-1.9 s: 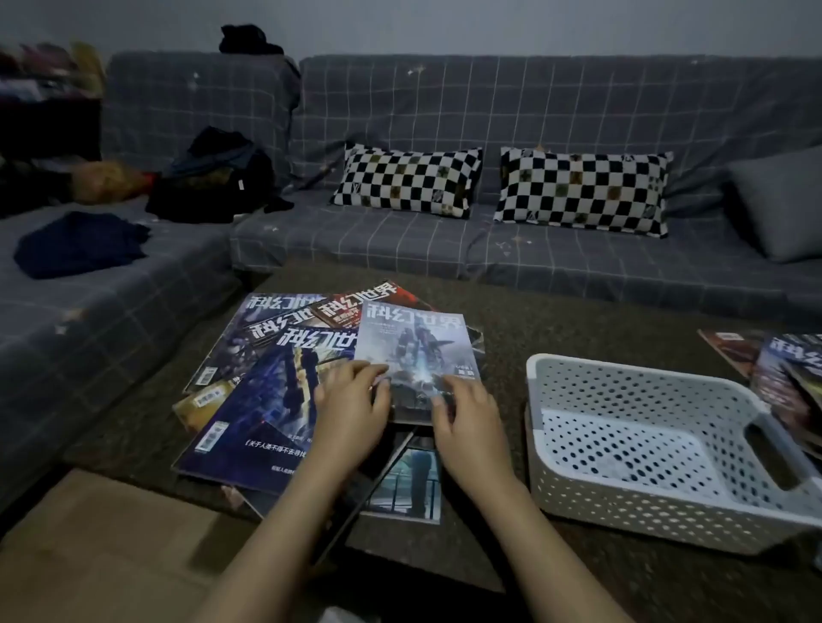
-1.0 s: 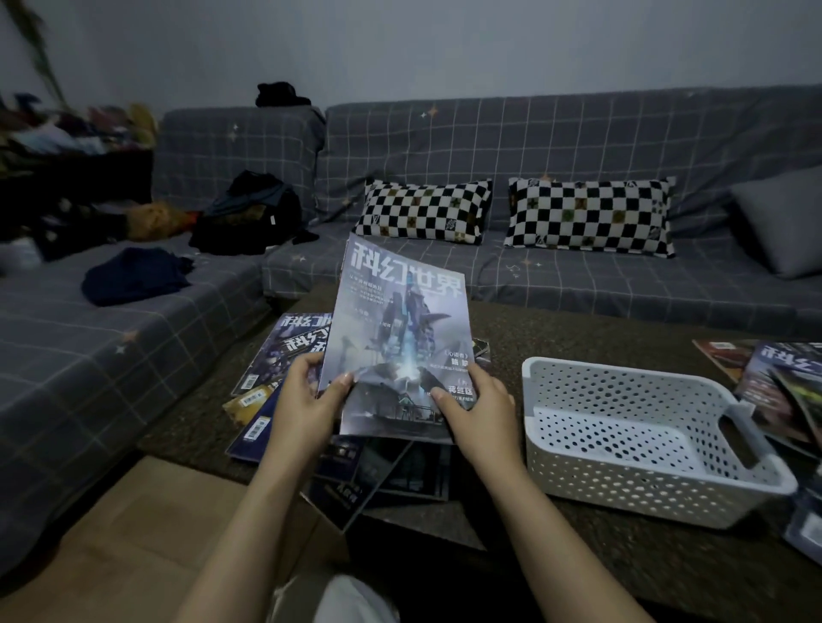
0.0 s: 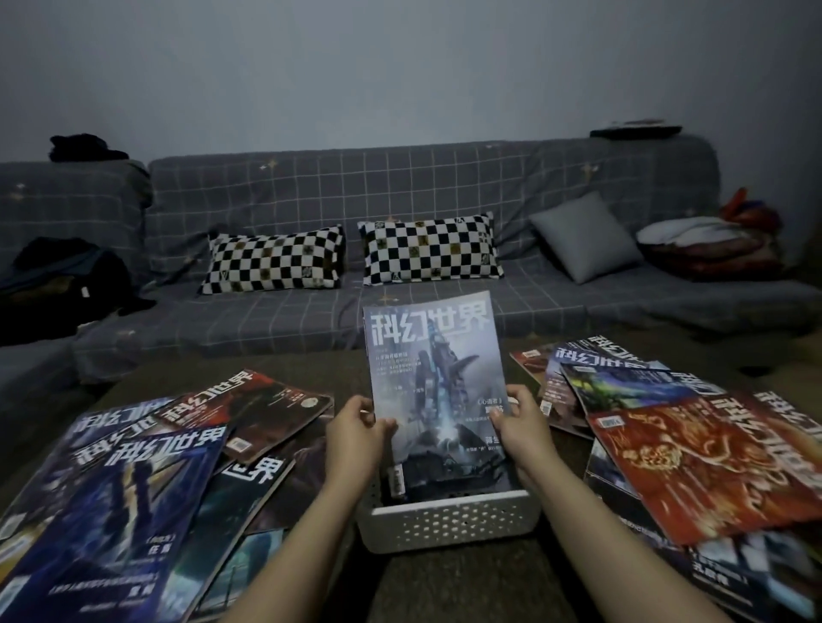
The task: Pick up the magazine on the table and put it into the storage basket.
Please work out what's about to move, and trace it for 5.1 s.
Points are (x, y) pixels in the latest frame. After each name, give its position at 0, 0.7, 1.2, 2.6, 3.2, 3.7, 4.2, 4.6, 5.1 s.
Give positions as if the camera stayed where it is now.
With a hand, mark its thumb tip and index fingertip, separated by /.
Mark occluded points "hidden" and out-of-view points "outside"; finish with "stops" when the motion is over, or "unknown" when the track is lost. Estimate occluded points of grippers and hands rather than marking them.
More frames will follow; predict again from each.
pale blue magazine with rocket cover: (441, 396) (438, 413) (437, 425) (437, 425) (437, 425) hidden hidden hidden hidden
dark blue magazine with gold streak cover: (118, 520) (118, 520) (118, 520) (153, 536) (210, 482) (435, 383) (445, 416) (442, 422) (441, 427)
left hand: (394, 419)/(383, 413) (393, 431)/(380, 421) (355, 427)/(354, 412) (89, 532)/(68, 536) (111, 472)/(114, 461) (370, 380)/(370, 371) (401, 420)/(387, 411) (394, 421)/(383, 414) (384, 417)/(373, 418)
right hand: (490, 410)/(489, 399) (478, 418)/(481, 407) (419, 417)/(425, 390) (196, 513)/(210, 498) (286, 448)/(293, 437) (490, 364)/(494, 352) (493, 405)/(497, 400) (490, 409)/(498, 399) (490, 413)/(509, 405)

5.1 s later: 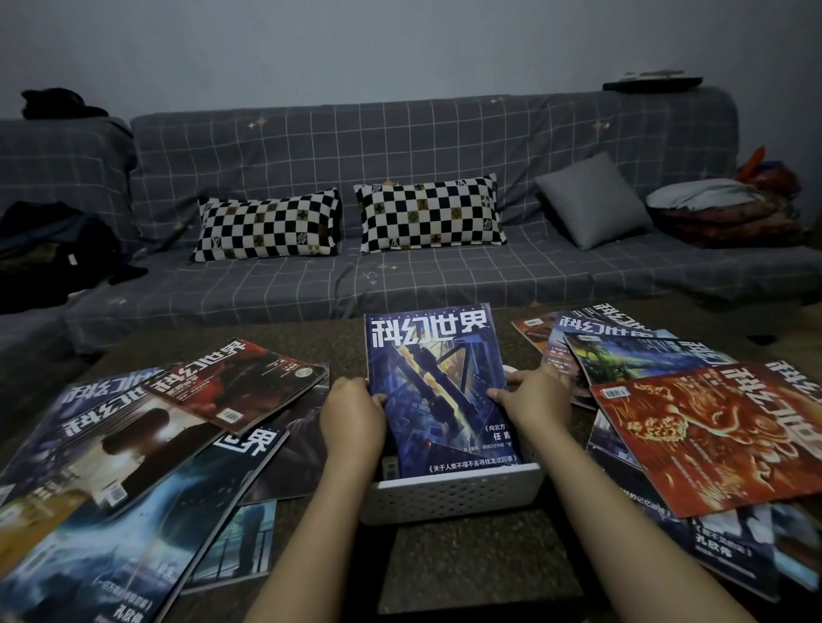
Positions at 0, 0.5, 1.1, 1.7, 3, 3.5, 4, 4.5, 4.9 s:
dark teal magazine with light beam cover: (148, 527) (148, 527) (148, 527) (170, 529) (341, 411) (438, 352) (440, 384) (437, 391) (438, 392)
left hand: (379, 388)/(368, 389) (363, 399)/(358, 384) (139, 512)/(147, 505) (101, 523)/(72, 518) (252, 443)/(244, 420) (392, 381)/(375, 382) (391, 410)/(371, 392) (385, 411)/(369, 394) (378, 405)/(367, 395)
right hand: (491, 384)/(510, 376) (423, 398)/(431, 373) (220, 510)/(233, 490) (215, 508)/(251, 466) (417, 392)/(424, 361) (495, 349)/(499, 331) (493, 382)/(508, 358) (489, 385)/(504, 362) (492, 384)/(506, 378)

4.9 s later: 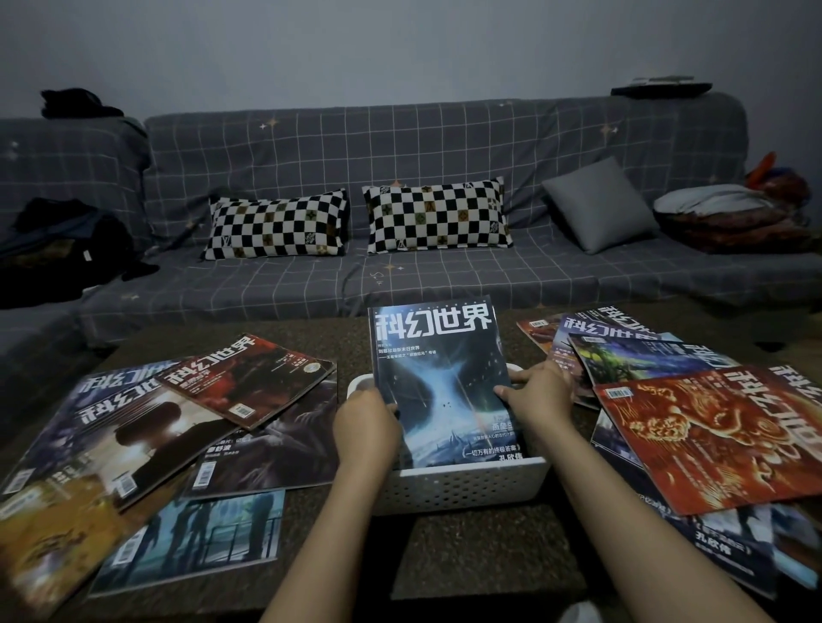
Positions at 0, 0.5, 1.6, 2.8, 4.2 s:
dark red magazine with armored figure cover: (250, 379) (250, 379) (244, 378) (248, 434) (449, 348)
left hand: (385, 399)/(374, 390) (394, 402)/(382, 392) (217, 411)/(214, 409) (190, 499)/(178, 486) (398, 373)/(385, 347)
right hand: (496, 381)/(511, 376) (493, 383)/(512, 374) (263, 400)/(283, 387) (244, 496)/(257, 477) (502, 385)/(505, 367)

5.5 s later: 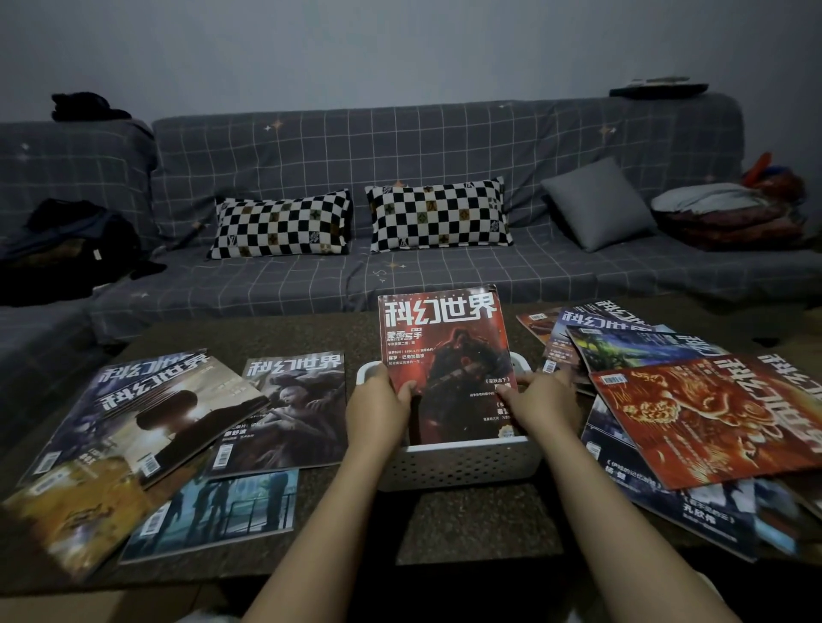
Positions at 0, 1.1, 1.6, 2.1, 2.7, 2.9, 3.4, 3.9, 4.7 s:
orange-red magazine with golden lion cover: (704, 417) (725, 416) (710, 440) (654, 376) (454, 324) (452, 354) (452, 366) (449, 369) (458, 360)
left hand: (409, 377)/(393, 375) (657, 379)/(632, 356) (654, 403)/(622, 395) (581, 344)/(559, 348) (404, 349)/(387, 330) (410, 374)/(390, 351) (406, 382)/(388, 363) (396, 383)/(392, 370) (274, 406)/(284, 396)
right hand: (499, 380)/(513, 373) (711, 435)/(756, 438) (751, 466)/(780, 452) (712, 403)/(742, 376) (504, 328)/(509, 289) (498, 349)/(499, 313) (495, 367)/(505, 321) (490, 372)/(507, 339) (312, 404)/(319, 367)

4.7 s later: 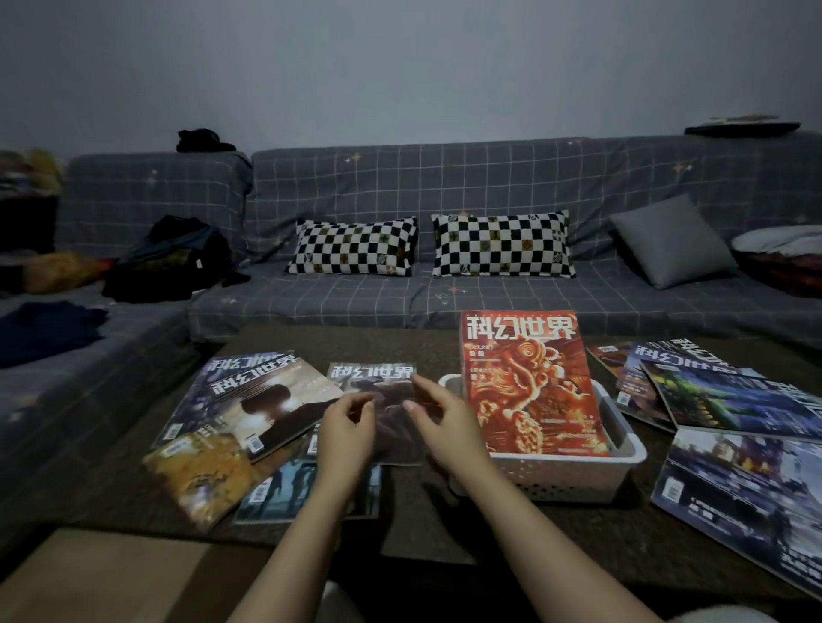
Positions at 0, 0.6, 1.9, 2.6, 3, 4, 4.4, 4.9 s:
gray magazine with pale figure cover: (379, 409) (369, 412) (352, 490) (456, 367) (524, 352) (518, 390) (517, 391) (538, 381)
left hand: (369, 401)/(378, 394) (316, 437)/(309, 434) (266, 542)/(260, 547) (417, 400)/(380, 333) (494, 380)/(469, 318) (480, 370)/(464, 356) (478, 360)/(461, 345) (375, 367)/(375, 357)
right hand: (406, 402)/(411, 370) (376, 445)/(398, 420) (398, 516)/(422, 463) (517, 403)/(534, 347) (569, 378)/(591, 322) (558, 367)/(574, 363) (558, 361)/(579, 354) (412, 364)/(416, 339)

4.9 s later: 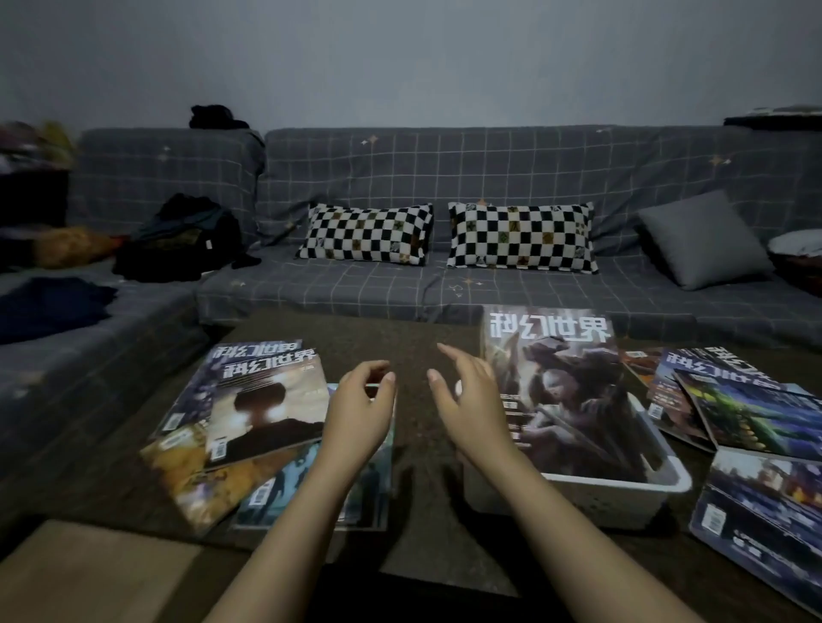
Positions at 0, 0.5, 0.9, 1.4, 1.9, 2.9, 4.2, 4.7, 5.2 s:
beige magazine with sunset silhouette cover: (265, 409) (268, 405) (275, 412) (306, 443) (422, 356) (535, 396) (578, 394) stops
yellow and purple landscape magazine: (205, 475) (205, 475) (205, 475) (205, 475) (205, 475) (205, 475) (205, 475) (242, 442) (255, 449)
left hand: (389, 370)/(389, 358) (246, 439)/(234, 430) (234, 431)/(220, 430) (249, 475)/(239, 469) (364, 413)/(357, 398) (511, 430)/(496, 387) (270, 448)/(271, 434) (268, 454)/(260, 434) (244, 425)/(222, 407)
right hand: (431, 369)/(436, 340) (307, 424)/(319, 400) (313, 418)/(324, 402) (354, 442)/(361, 441) (496, 399)/(504, 384) (612, 432)/(628, 410) (320, 454)/(322, 434) (306, 450)/(314, 437) (285, 448)/(317, 422)

